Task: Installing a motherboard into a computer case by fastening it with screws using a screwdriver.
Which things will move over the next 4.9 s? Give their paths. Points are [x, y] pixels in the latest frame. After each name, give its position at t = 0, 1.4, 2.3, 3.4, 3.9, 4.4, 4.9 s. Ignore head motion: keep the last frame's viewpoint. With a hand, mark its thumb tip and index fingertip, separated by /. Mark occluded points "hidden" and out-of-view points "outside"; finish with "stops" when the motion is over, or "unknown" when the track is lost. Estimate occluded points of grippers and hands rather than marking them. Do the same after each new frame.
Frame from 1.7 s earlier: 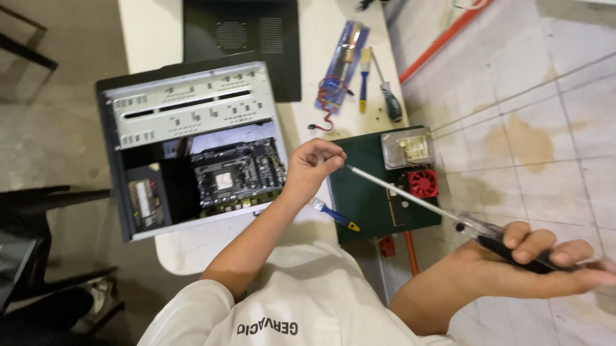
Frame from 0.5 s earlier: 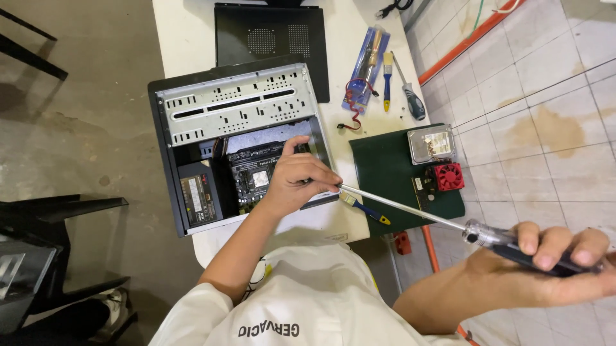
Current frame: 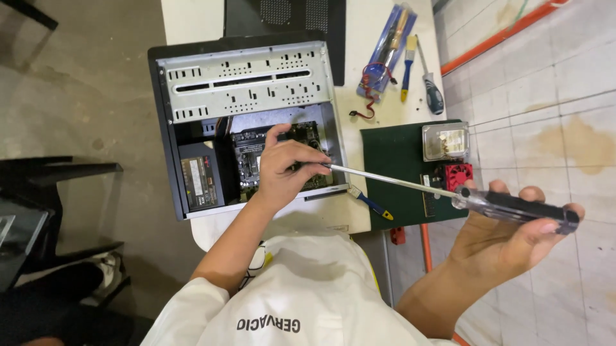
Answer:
long screwdriver with clear and black handle: [461, 197] [478, 194] [472, 189] [354, 168] [343, 167] [338, 175] [333, 167]
left hand: [330, 165]/[323, 163] [333, 165]/[316, 150] [331, 160]/[321, 151] [292, 157]/[292, 141] [292, 159]/[291, 145] [341, 190]/[342, 164] [345, 184]/[348, 160]
right hand: [550, 222]/[571, 208] [566, 225]/[566, 188] [548, 208]/[574, 182] [358, 183]/[383, 157] [347, 177]/[363, 157] [332, 185]/[355, 168] [338, 176]/[354, 164]

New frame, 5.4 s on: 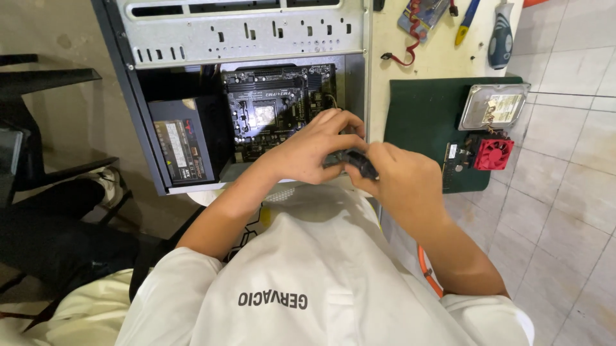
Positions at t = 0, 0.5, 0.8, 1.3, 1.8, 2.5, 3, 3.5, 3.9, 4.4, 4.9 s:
long screwdriver with clear and black handle: [350, 159] [347, 153] [348, 160] [347, 160] [338, 164] [342, 174] [521, 163] [524, 132] [467, 126] [383, 130] [373, 116]
left hand: [352, 167]/[366, 153] [355, 174]/[368, 144] [361, 176]/[369, 148] [355, 172]/[370, 150] [352, 179]/[360, 151] [309, 140]/[314, 118] [278, 98]/[266, 76] [290, 68]/[260, 81] [285, 63]/[267, 61] [266, 109]/[255, 91] [276, 153]/[276, 146]
right hand: [349, 170]/[377, 163] [380, 170]/[371, 157] [348, 166]/[388, 162] [360, 173]/[361, 163] [361, 182]/[349, 162] [352, 182]/[349, 160] [610, 194]/[603, 165] [578, 150]/[581, 133] [504, 158]/[493, 145] [401, 147]/[398, 148] [369, 135]/[382, 122]

